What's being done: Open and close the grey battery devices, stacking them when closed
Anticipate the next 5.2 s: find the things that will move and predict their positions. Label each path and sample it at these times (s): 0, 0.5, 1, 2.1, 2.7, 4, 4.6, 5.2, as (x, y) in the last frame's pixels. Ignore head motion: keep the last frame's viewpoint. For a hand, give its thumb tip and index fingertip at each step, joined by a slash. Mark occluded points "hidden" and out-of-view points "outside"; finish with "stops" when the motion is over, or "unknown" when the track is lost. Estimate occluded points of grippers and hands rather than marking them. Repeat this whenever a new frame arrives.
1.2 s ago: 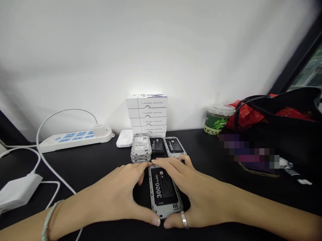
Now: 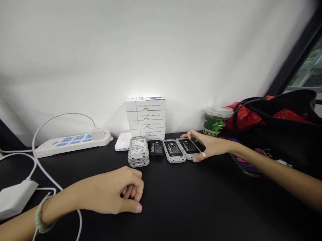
grey battery device: (138, 148) (138, 148) (153, 156) (165, 195) (166, 195) (213, 179) (206, 172) (207, 172)
grey battery device: (138, 160) (138, 160) (138, 160) (138, 160) (138, 160) (138, 160) (139, 153) (138, 154)
black 3000mAh battery: (155, 148) (155, 148) hidden (155, 148) (162, 180) (213, 176) (207, 170) (208, 170)
left hand: (140, 210)/(133, 207) (141, 212)/(134, 208) (142, 213)/(134, 206) (160, 229)/(153, 179) (162, 227)/(143, 191) (156, 226)/(153, 176) (141, 164)/(137, 147) (142, 170)/(138, 138)
right hand: (196, 162)/(191, 143) (140, 169)/(139, 139) (154, 177)/(152, 135) (159, 159)/(159, 139) (172, 208)/(163, 166) (222, 204)/(196, 169) (204, 186)/(196, 172) (206, 180)/(200, 164)

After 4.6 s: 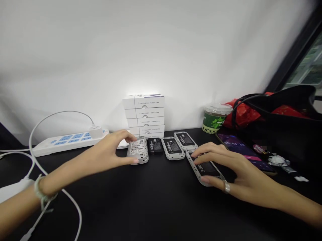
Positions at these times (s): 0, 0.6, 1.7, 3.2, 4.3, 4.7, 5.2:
grey battery device: (137, 150) (137, 152) (159, 191) (165, 196) (189, 187) stops
grey battery device: (140, 161) (140, 161) (140, 161) (140, 161) (141, 173) (152, 183) (155, 190)
black 3000mAh battery: (154, 145) (154, 145) (154, 146) (164, 191) (188, 178) stops
left hand: (140, 161)/(136, 145) (141, 167)/(137, 136) outside/(157, 169) (160, 235)/(152, 153) (135, 203)/(143, 155) (149, 224)/(145, 156) (149, 236)/(152, 162)
right hand: (203, 183)/(195, 169) (205, 177)/(199, 161) (155, 157)/(148, 139) (173, 238)/(151, 173) (198, 179)/(189, 147) (166, 162)/(159, 142) (157, 156)/(155, 135)

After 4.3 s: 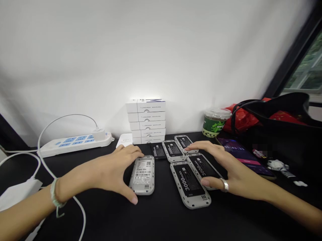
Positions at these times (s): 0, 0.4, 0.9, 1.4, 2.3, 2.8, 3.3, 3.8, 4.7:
grey battery device: (143, 175) (154, 185) (155, 193) (157, 188) (187, 141) (189, 134) (186, 142) stops
black 3000mAh battery: (157, 151) (157, 151) (155, 145) (156, 176) (186, 138) (189, 135) (186, 140) stops
left hand: (138, 204)/(144, 157) (151, 224)/(147, 159) (151, 236)/(153, 164) (157, 221)/(146, 144) (149, 222)/(150, 163) (151, 219)/(152, 165) (152, 216)/(151, 167) (150, 218)/(152, 168) (155, 218)/(153, 170)
right hand: (198, 181)/(189, 150) (167, 165)/(160, 145) (159, 158)/(156, 138) (160, 198)/(153, 161) (191, 152)/(182, 130) (196, 132)/(187, 127) (190, 144)/(188, 132) (186, 145)/(180, 125) (205, 220)/(183, 174)

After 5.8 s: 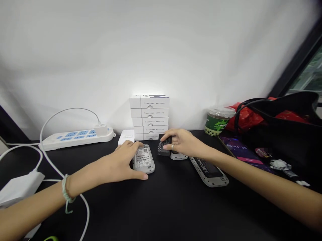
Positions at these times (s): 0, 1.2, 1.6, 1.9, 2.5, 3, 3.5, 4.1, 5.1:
grey battery device: (178, 153) (175, 177) (172, 188) (162, 166) (160, 168) (144, 147) (143, 147) (143, 155) (143, 155)
grey battery device: (190, 138) (190, 138) (190, 138) (190, 138) (190, 138) (190, 138) (187, 139) (169, 185) (143, 147)
black 3000mAh battery: hidden (175, 174) (169, 184) (163, 163) (164, 162) (159, 144) (157, 143) stops
black 3000mAh battery: (165, 147) (159, 144) (159, 144) (159, 144) (159, 144) (159, 144) (159, 144) (159, 144) hidden
black 3000mAh battery: (189, 136) (189, 136) (189, 136) (189, 136) (189, 136) (189, 136) (187, 137) (168, 181) (164, 142)
left hand: (150, 178)/(144, 148) (165, 203)/(161, 169) (168, 220)/(168, 171) (159, 186)/(164, 149) (157, 187)/(159, 149) (144, 160)/(143, 137) (149, 159)/(147, 136) (170, 217)/(165, 155) (143, 159)/(143, 136)
right hand: (161, 149)/(161, 144) (180, 208)/(172, 165) (165, 217)/(168, 168) (162, 192)/(163, 156) (167, 165)/(168, 148) (156, 154)/(155, 143) (184, 150)/(176, 124) (172, 224)/(162, 173) (160, 137)/(166, 132)

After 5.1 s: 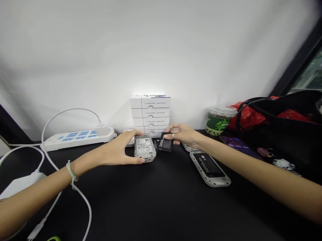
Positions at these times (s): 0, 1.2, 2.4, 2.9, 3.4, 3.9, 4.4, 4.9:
grey battery device: (191, 147) (175, 186) (164, 170) (144, 144) (144, 141) (146, 145) stops
grey battery device: (210, 168) (210, 168) (210, 168) (210, 168) (208, 167) (176, 194) (166, 170) (144, 140)
black 3000mAh battery: hidden (176, 182) (164, 160) (163, 139) (161, 143) stops
black 3000mAh battery: (209, 165) (209, 165) (209, 165) (209, 165) (206, 164) (177, 189) (171, 166) (163, 141)
left hand: (144, 159)/(144, 137) (172, 217)/(161, 177) (167, 190)/(151, 156) (148, 155)/(137, 137) (152, 151)/(145, 132) (170, 239)/(175, 174) (163, 187)/(171, 149) (147, 150)/(145, 126)
right hand: (161, 137)/(168, 132) (181, 220)/(169, 177) (169, 172)/(162, 134) (161, 141)/(167, 133) (211, 184)/(191, 151) (183, 232)/(172, 179) (168, 173)/(173, 152) (158, 138)/(170, 136)

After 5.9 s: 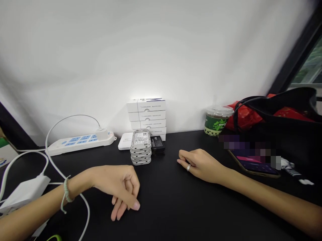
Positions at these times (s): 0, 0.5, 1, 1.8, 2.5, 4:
grey battery device: (141, 139) (141, 139) (141, 141) (168, 185) (168, 187) (177, 173)
black 3000mAh battery: (157, 142) (157, 142) (157, 142) (157, 142) (164, 147) (176, 170)
left hand: (143, 210)/(126, 208) (144, 207)/(126, 209) (144, 212)/(126, 208) (164, 209)/(149, 186) (169, 222)/(163, 163) (157, 208)/(151, 183)
right hand: (180, 161)/(188, 165) (177, 153)/(181, 154) (134, 155)/(139, 132) (172, 220)/(169, 170) (164, 148)/(166, 142) (185, 199)/(169, 163)

